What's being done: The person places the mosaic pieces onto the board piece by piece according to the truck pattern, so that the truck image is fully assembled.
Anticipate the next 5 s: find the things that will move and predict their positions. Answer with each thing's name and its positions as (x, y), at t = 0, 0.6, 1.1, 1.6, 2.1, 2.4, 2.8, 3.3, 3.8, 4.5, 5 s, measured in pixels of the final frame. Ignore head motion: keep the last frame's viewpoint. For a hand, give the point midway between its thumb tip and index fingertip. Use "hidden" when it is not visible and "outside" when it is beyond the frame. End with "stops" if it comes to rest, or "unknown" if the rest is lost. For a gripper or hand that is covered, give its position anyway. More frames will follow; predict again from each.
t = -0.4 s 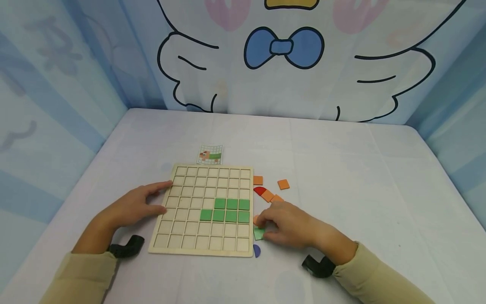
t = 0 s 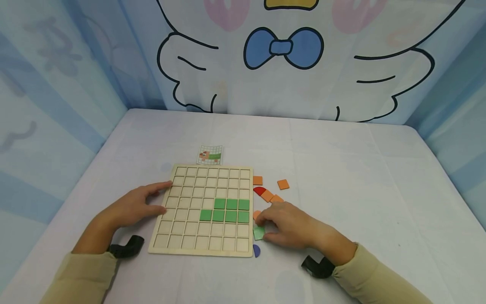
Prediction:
green square tile: (259, 233) (259, 232) (259, 230) (259, 226) (259, 223) (259, 223) (258, 219) (246, 213) (232, 205) (219, 203) (210, 202)
right hand: (261, 230) (260, 229) (260, 226) (259, 225) (260, 222) (260, 221) (260, 217) (249, 211) (234, 204) (220, 201) (211, 201)

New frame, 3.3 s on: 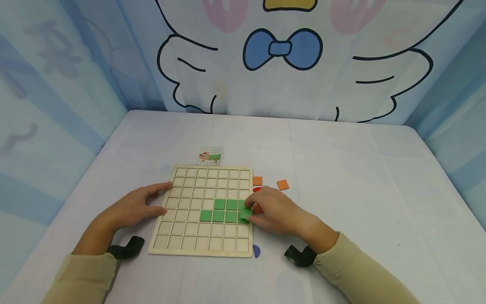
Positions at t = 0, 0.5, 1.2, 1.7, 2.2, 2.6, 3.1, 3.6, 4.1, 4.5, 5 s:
green square tile: (246, 214) (231, 206) (218, 203) (210, 202) stops
right hand: (248, 212) (233, 205) (220, 202) (211, 201) stops

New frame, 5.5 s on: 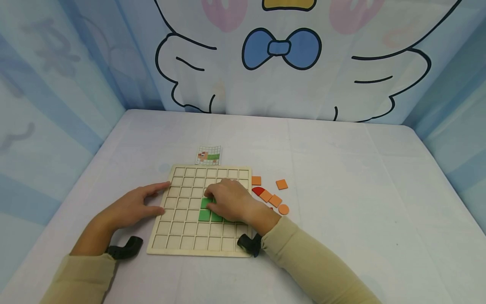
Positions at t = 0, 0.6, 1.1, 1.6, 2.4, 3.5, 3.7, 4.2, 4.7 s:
right hand: (207, 200) (210, 199) (224, 194) (249, 192) (274, 190) (284, 184) stops

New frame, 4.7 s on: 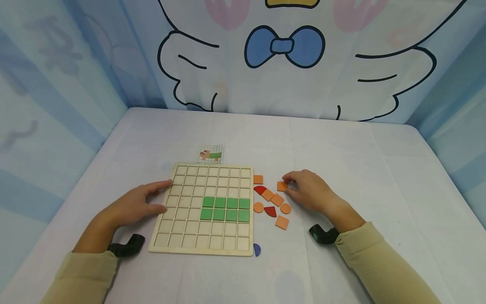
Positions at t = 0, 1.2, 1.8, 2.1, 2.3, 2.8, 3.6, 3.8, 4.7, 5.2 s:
orange square tile: (283, 186) (274, 186) (256, 192) (245, 193) (239, 196) (225, 202) (207, 211) (203, 211) (197, 213) (194, 213)
right hand: (285, 185) (277, 186) (259, 191) (249, 193) (243, 195) (229, 199) (210, 209) (206, 210) (200, 210) (197, 212)

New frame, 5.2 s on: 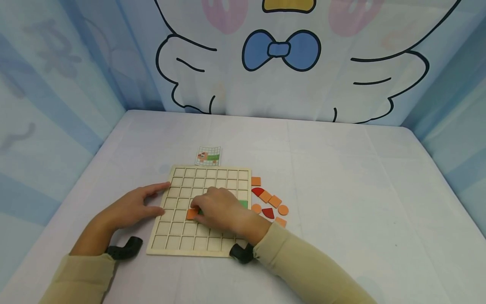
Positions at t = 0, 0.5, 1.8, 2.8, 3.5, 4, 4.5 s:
right hand: (195, 213) (195, 214) (195, 213) (225, 197) (261, 194) (273, 197) (274, 195)

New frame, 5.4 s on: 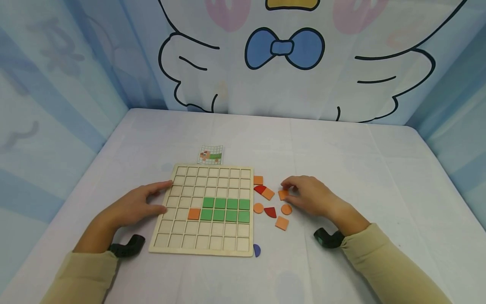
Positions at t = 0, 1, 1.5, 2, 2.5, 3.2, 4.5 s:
orange square tile: (283, 194) (284, 192) (265, 189) (244, 191) (225, 191) (206, 197) (196, 202)
right hand: (284, 192) (285, 190) (267, 188) (246, 189) (226, 189) (207, 195) (198, 198)

